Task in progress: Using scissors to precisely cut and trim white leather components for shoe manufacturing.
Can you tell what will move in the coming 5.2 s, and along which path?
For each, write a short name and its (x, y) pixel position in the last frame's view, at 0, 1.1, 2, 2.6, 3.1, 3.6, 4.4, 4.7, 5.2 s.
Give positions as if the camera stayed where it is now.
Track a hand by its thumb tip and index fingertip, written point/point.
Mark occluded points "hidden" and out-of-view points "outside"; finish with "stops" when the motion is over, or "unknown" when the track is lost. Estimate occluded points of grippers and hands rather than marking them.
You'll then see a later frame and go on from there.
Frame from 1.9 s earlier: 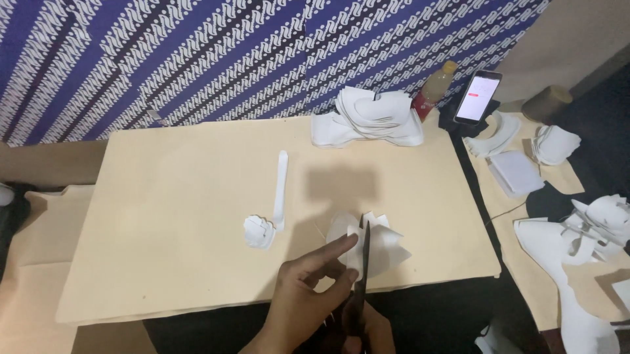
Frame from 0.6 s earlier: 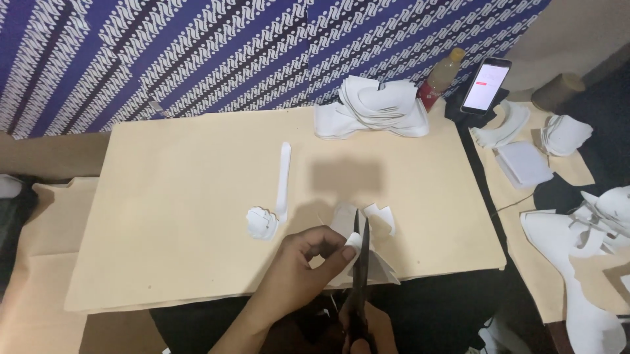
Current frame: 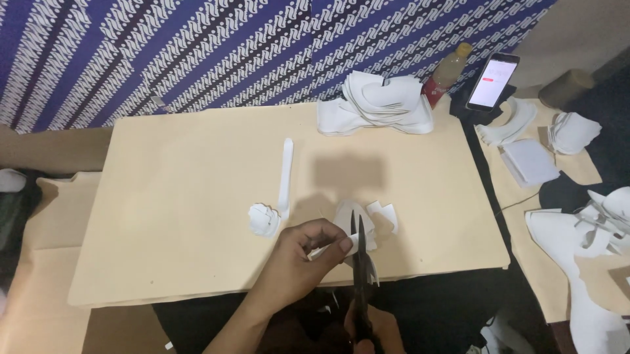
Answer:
large black scissors: (360, 275) (361, 277) (361, 270) (390, 269) (383, 269) (399, 247) (350, 280) (355, 283) (356, 285)
small white leather piece: (346, 246) (338, 226) (261, 197) (245, 216) stops
notched white leather piece: hidden hidden (325, 222) (325, 222) (316, 206) (353, 232) (337, 222) (345, 226) (348, 232)
left hand: (350, 240)/(348, 250) (350, 233)/(355, 238) (265, 203)/(262, 202) (313, 223)/(300, 208) (305, 203)/(304, 196) (346, 252)/(346, 241) (338, 237)/(340, 208) (347, 248)/(350, 221) (349, 254)/(352, 225)
right hand: (351, 322)/(351, 328) (367, 317)/(347, 313) (357, 286)/(352, 304) (372, 286)/(379, 289) (372, 281)/(371, 286) (350, 253)/(375, 258) (348, 315)/(332, 289) (358, 325)/(334, 283) (353, 324)/(340, 306)

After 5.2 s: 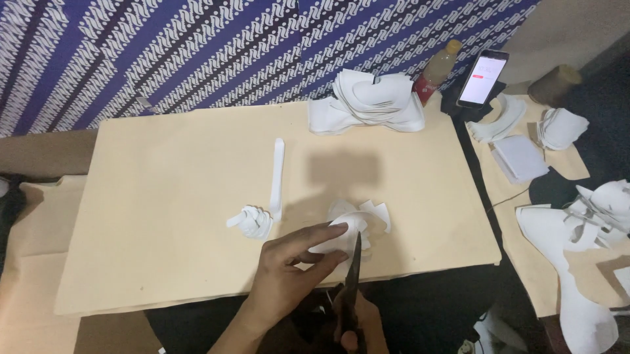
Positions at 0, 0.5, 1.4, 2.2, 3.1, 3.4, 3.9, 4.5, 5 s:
large black scissors: (350, 287) (353, 283) (359, 284) (362, 278) (359, 281) (358, 282) stops
notched white leather piece: (341, 236) (338, 236) (346, 256) (351, 262) (328, 239) (326, 237) (324, 231) (346, 220) (347, 221)
left hand: (342, 258)/(344, 230) (342, 259)/(342, 229) (346, 273)/(350, 242) (349, 278)/(358, 241) (314, 248)/(319, 210) (312, 243)/(316, 204) (311, 230)/(311, 189) (347, 245)/(336, 227) (345, 246)/(334, 217)
right hand: (348, 328)/(334, 309) (343, 310)/(341, 316) (343, 308)/(335, 308) (338, 342)/(345, 343) (348, 320)/(351, 330) (346, 318)/(350, 330) (347, 323)/(350, 337) (351, 329)/(331, 322) (347, 331)/(340, 340)

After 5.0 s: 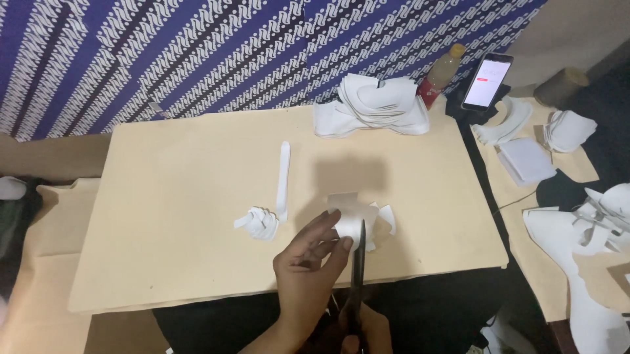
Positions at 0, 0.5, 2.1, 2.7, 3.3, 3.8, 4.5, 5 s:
notched white leather piece: (350, 220) (356, 222) (363, 245) (356, 247) (332, 249) (337, 252) (333, 225) (328, 213)
left hand: (348, 245)/(337, 217) (350, 242)/(348, 213) (358, 253)/(354, 259) (350, 246)/(349, 252) (354, 244)/(354, 258) (356, 252)/(352, 263) (345, 235)/(345, 244) (336, 225)/(326, 232)

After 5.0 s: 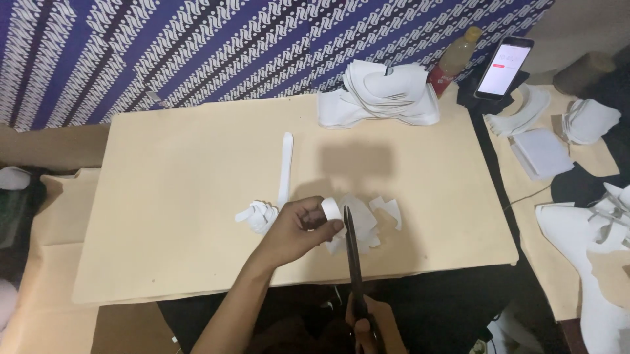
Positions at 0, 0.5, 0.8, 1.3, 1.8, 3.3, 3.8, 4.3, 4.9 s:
large black scissors: (356, 278) (373, 274) (386, 274) (377, 251) (359, 240) (404, 273) (396, 245) (395, 233) (373, 280)
notched white leather piece: (332, 210) (255, 208) (253, 212) (252, 214) (252, 214) hidden hidden hidden hidden
broad white leather piece: hidden hidden hidden hidden hidden (358, 214) (346, 222) (346, 229) (346, 218)
left hand: (340, 223)/(330, 230) (249, 211)/(253, 212) (264, 213)/(253, 203) unknown
right hand: (358, 311)/(350, 326) (373, 287)/(360, 308) (383, 284)/(372, 305) (350, 264)/(365, 269) (338, 248)/(354, 249) (382, 297)/(402, 288) (374, 263)/(378, 259) (368, 251)/(376, 242) (360, 313)/(350, 286)

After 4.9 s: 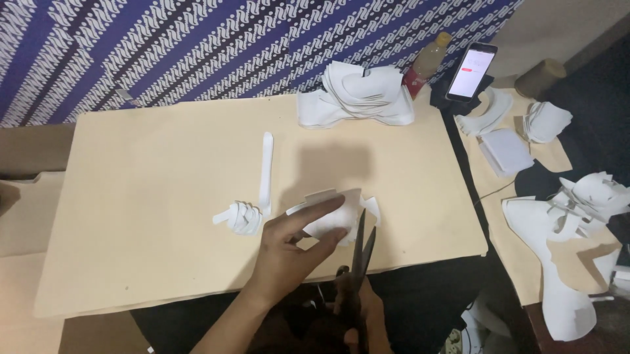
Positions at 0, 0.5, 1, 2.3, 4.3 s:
broad white leather piece: (330, 215) (337, 222) (339, 223) (332, 219) (337, 226)
left hand: (342, 233)/(341, 203) (349, 245)/(349, 213) (348, 249)/(350, 216) (348, 242)/(347, 206) (324, 250)/(325, 202)
right hand: (345, 309)/(334, 283) (356, 328)/(335, 283) (358, 332)/(336, 291) (342, 297)/(338, 288) (368, 320)/(345, 309)

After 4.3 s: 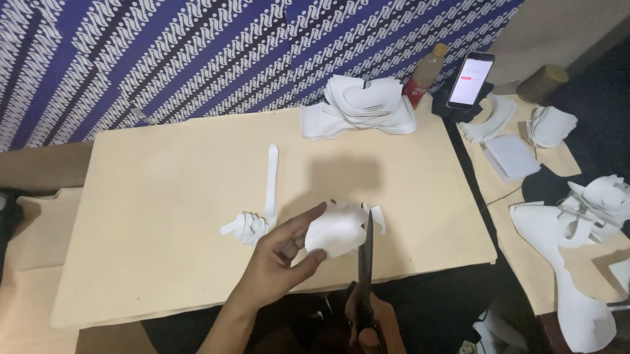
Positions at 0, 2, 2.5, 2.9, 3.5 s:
broad white leather piece: (336, 231) (367, 232) (369, 236) (363, 230) (370, 241)
left hand: (323, 255)/(323, 208) (351, 251)/(341, 228) (351, 249)/(347, 223) (348, 245)/(346, 218) (352, 260)/(355, 233)
right hand: (370, 326)/(350, 317) (356, 333)/(342, 337) (354, 307)/(348, 323) unknown

